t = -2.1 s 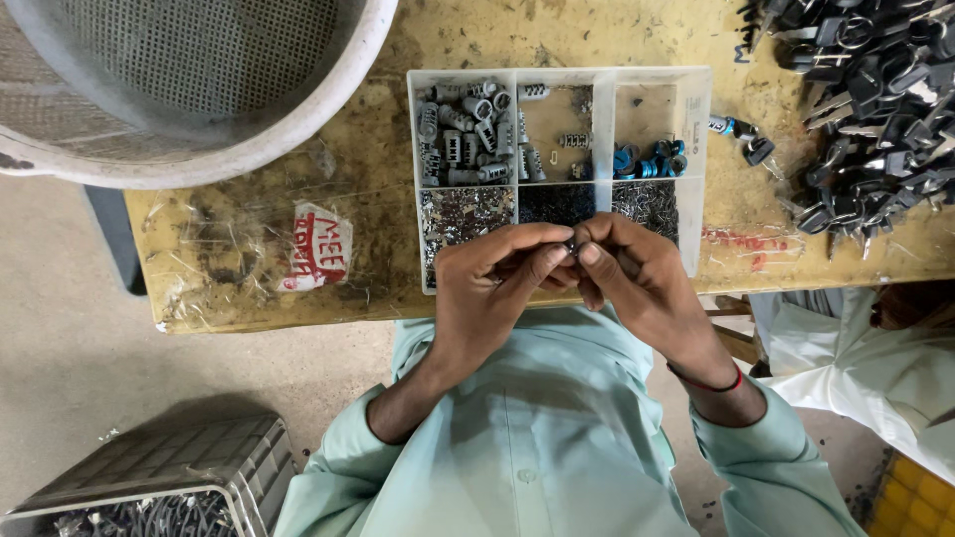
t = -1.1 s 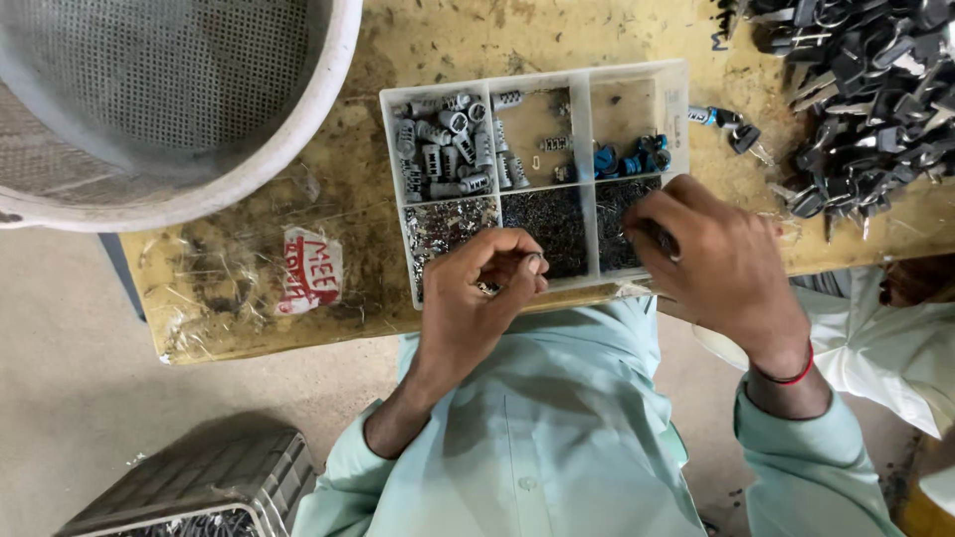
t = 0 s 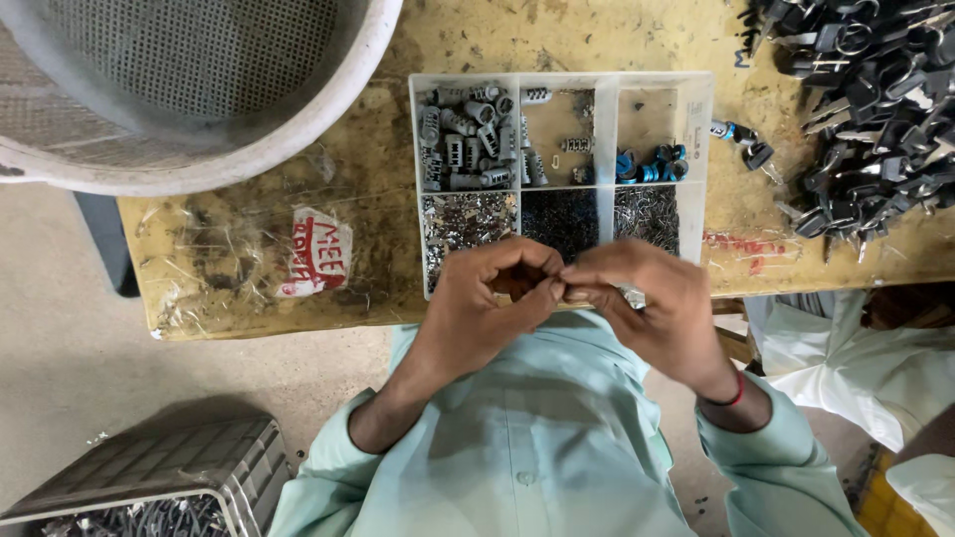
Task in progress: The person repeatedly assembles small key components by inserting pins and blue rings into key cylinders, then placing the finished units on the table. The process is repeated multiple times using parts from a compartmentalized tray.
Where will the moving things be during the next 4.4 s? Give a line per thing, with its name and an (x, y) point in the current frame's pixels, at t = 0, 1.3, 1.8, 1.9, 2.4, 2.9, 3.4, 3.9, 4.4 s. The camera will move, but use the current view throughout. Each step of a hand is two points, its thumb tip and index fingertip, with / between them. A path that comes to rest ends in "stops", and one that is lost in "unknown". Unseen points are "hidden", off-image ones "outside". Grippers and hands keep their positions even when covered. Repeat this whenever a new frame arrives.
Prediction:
black-headed keys with blue-capped lock cylinder: (748, 145) (748, 145) (748, 145) (748, 145) (748, 145) (748, 145) (748, 145) (748, 145) (717, 208)
grey lock cylinder: (576, 145) (570, 259) (565, 268) (563, 265) (562, 276) (562, 259) (569, 261) (552, 266) (577, 261)
blue ring cap: hidden hidden hidden hidden hidden (614, 204) (577, 258) (565, 265) (589, 260)
left hand: (553, 286)/(554, 280) (549, 271)/(544, 275) (553, 270)/(544, 271) (556, 270)/(548, 264) (553, 285)/(560, 269) (544, 271)/(556, 259) (553, 294)/(561, 268) (560, 273)/(560, 244) (572, 270)/(589, 236)
right hand: (577, 289)/(574, 268) (585, 267)/(577, 232) (613, 283)/(573, 256) (600, 282)/(569, 247) (629, 170)/(627, 140) (626, 213)/(612, 187) (595, 255)/(600, 248) (679, 211)/(686, 172) (707, 210)/(758, 199)

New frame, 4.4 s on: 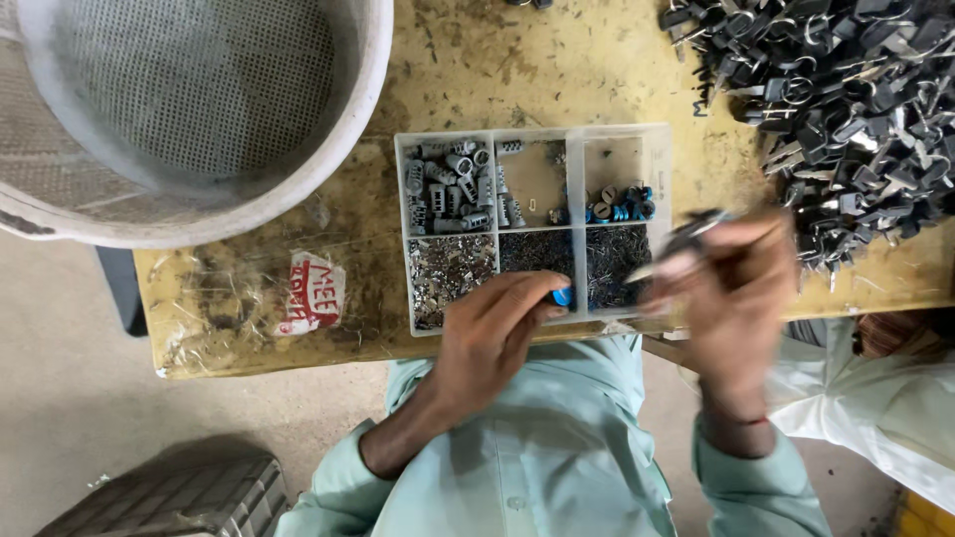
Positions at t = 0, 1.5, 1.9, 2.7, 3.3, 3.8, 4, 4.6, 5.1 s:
black-headed keys with blue-capped lock cylinder: (679, 246) outside hidden hidden hidden hidden hidden hidden hidden
left hand: (548, 307)/(559, 275) (453, 301)/(451, 283) (460, 299)/(459, 285) (532, 315)/(542, 295) (524, 309)/(532, 292) (528, 308)/(536, 291) (530, 311)/(539, 291) (530, 316)/(542, 296) (528, 314)/(532, 297)
right hand: (669, 248)/(713, 238) (540, 297)/(532, 280) (541, 295)/(539, 279) (560, 305)/(549, 317) (559, 307)/(549, 295) (556, 311)/(545, 309) (554, 310)/(544, 312) (552, 314)/(542, 313) (551, 309)/(550, 289)

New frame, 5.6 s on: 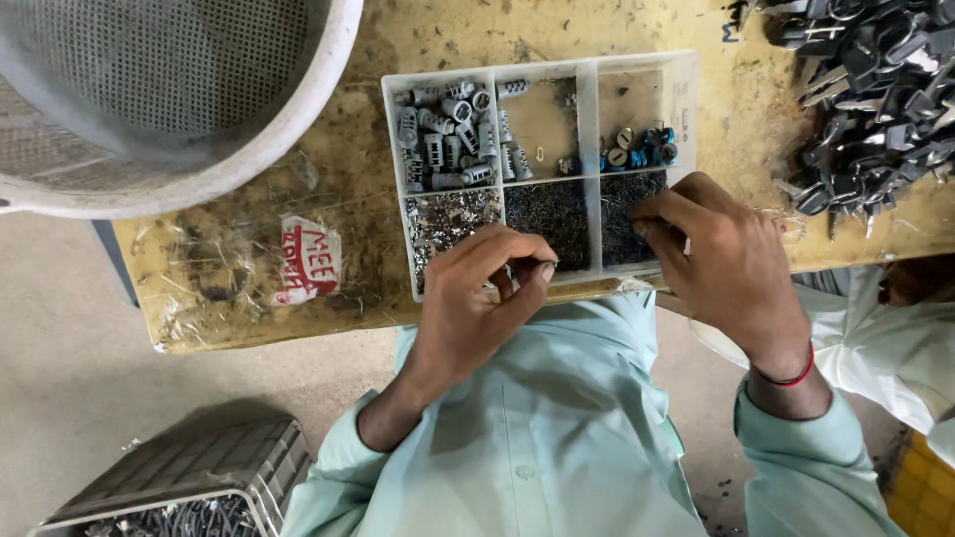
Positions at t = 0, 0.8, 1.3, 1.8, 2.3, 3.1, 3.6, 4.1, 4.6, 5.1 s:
grey lock cylinder: (519, 163) (519, 163) (519, 163) hidden hidden (561, 269) (575, 284) (557, 281) (542, 264) (541, 255)
left hand: (544, 270)/(547, 257) (562, 276)/(569, 266) (551, 286)/(555, 275) (537, 274)/(543, 272) (546, 277)/(549, 270) (537, 285)/(541, 285) (553, 293)/(544, 293) (548, 287)/(534, 290) (530, 273)/(532, 252) (534, 260)/(531, 240)
right hand: (644, 228)/(643, 216) (588, 292)/(591, 272) (575, 290)/(574, 273) (534, 159)/(536, 135) (576, 116)/(573, 89) (573, 276)/(562, 240) (575, 278)/(584, 252) (594, 284)/(565, 269) (575, 277)/(566, 255) (619, 197)/(612, 183)

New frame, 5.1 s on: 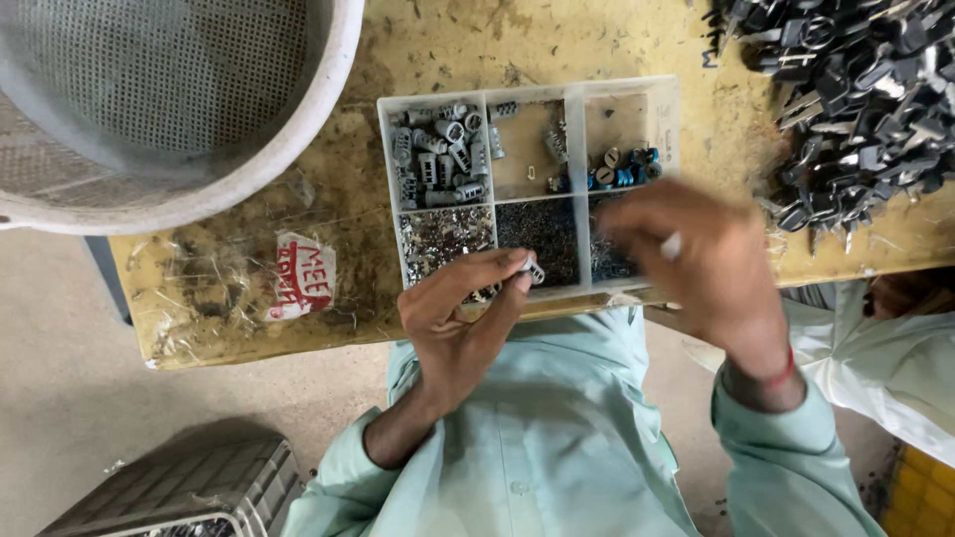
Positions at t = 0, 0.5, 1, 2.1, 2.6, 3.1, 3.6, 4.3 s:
grey lock cylinder: (531, 272) (569, 269) (571, 275) (533, 272) (539, 271) (546, 272) (564, 265) hidden
blue ring cap: hidden (608, 250) (581, 266) (546, 271) (552, 269) (559, 273) (576, 266) (587, 323)
pair of black-headed keys on a ring: hidden hidden hidden hidden (748, 1) (731, 105) (713, 217) hidden
left hand: (525, 277)/(521, 257) (557, 300)/(570, 272) (558, 310)/(571, 281) (537, 281)/(540, 254) (546, 282)/(547, 252) (552, 287)/(556, 256) (556, 280)/(573, 245) (551, 340)/(579, 308)
right hand: (606, 216)/(599, 202) (627, 255)/(610, 226) (599, 270)/(592, 253) outside outside (731, 122)/(753, 84) (712, 213)/(703, 193) (657, 345)/(578, 270)

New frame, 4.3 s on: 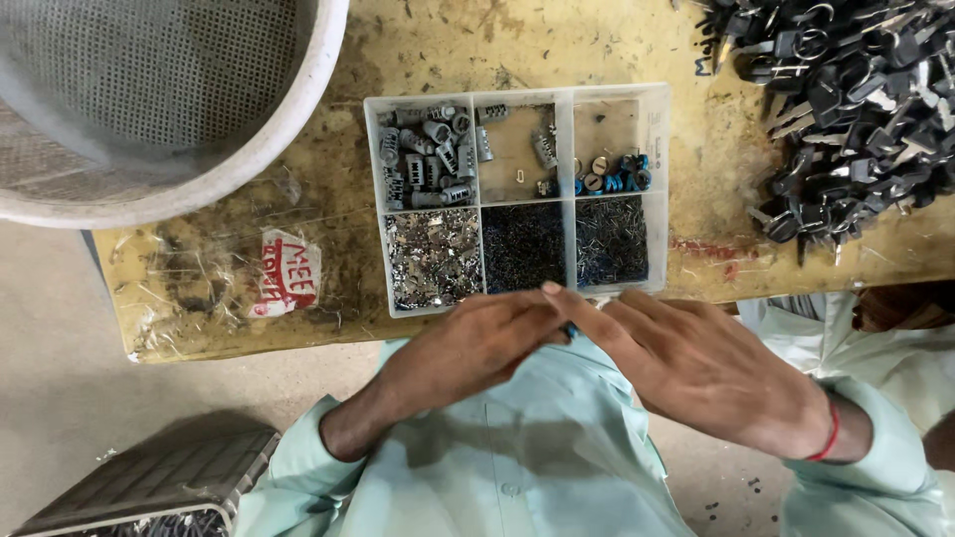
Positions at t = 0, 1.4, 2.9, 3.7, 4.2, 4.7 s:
blue ring cap: (569, 330) (710, 162) stops
left hand: (534, 345)/(563, 314) (445, 285)/(449, 270) (535, 306)/(529, 263) (541, 316)/(545, 308) (530, 298)/(532, 285) (541, 312)/(544, 298)
right hand: (638, 354)/(559, 278) (548, 265)/(544, 259) (562, 278)/(573, 268) (562, 308)/(554, 286) (609, 256)/(618, 246) (621, 251)/(625, 235)

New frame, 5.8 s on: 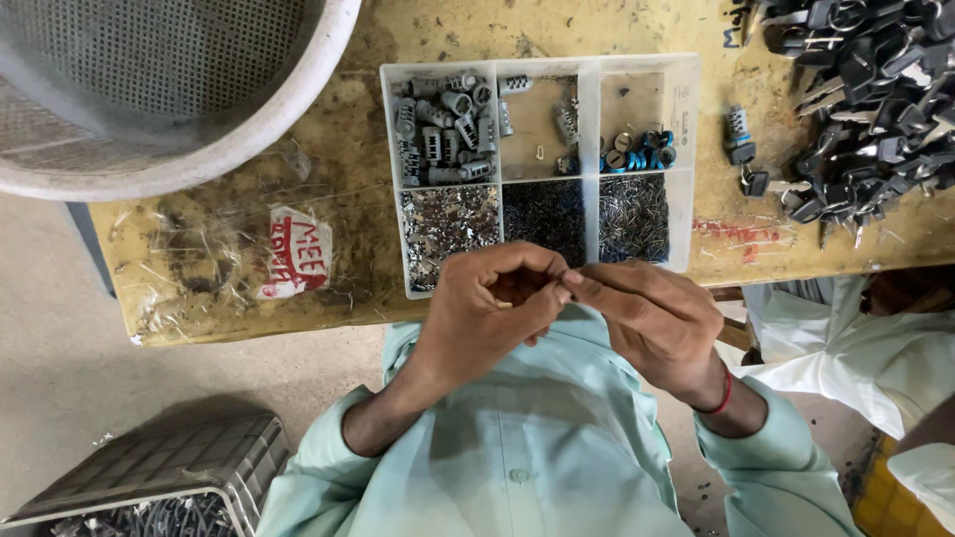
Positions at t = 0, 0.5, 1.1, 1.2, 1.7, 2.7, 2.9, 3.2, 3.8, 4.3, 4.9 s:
grey lock cylinder: (737, 119) (737, 119) (737, 119) (737, 119) (737, 119) (737, 119) (737, 119) (737, 119) (737, 119) (739, 139) hidden
blue ring cap: (739, 139) (739, 139) (739, 139) (739, 139) (739, 139) (739, 139) (739, 139) (739, 139) (739, 139) (745, 158) hidden
pair of black-headed keys on a ring: (749, 170) (749, 170) (749, 170) (749, 170) (749, 170) (749, 170) (749, 170) (749, 170) (749, 170) (760, 190) (599, 253)
grey lock cylinder: (566, 124) (566, 124) (566, 222) (568, 260) (557, 261) (563, 271) (568, 271) (572, 264) (570, 280) (558, 284) (560, 275)
blue ring cap: hidden hidden hidden hidden hidden (643, 138) (618, 203) (607, 255) (588, 270) (571, 285) (572, 275)
left hand: (564, 290)/(567, 278) (537, 271)/(549, 274) (532, 265)/(538, 263) (530, 267)/(539, 267) (544, 271)/(532, 274) (552, 280)/(553, 269) (554, 279)/(554, 271) (547, 293)/(570, 268) (559, 303)/(567, 250) (564, 294)/(577, 264) (561, 285)/(565, 252)
right hand: (593, 283)/(580, 276) (575, 147)/(590, 122) (588, 246)/(585, 217) (579, 274)/(573, 235) (587, 262)/(566, 243) (654, 138)/(651, 128) (630, 223)/(623, 202) (612, 270)/(603, 239) (583, 291)/(582, 255) (759, 205)/(778, 173) (591, 280)/(650, 248)

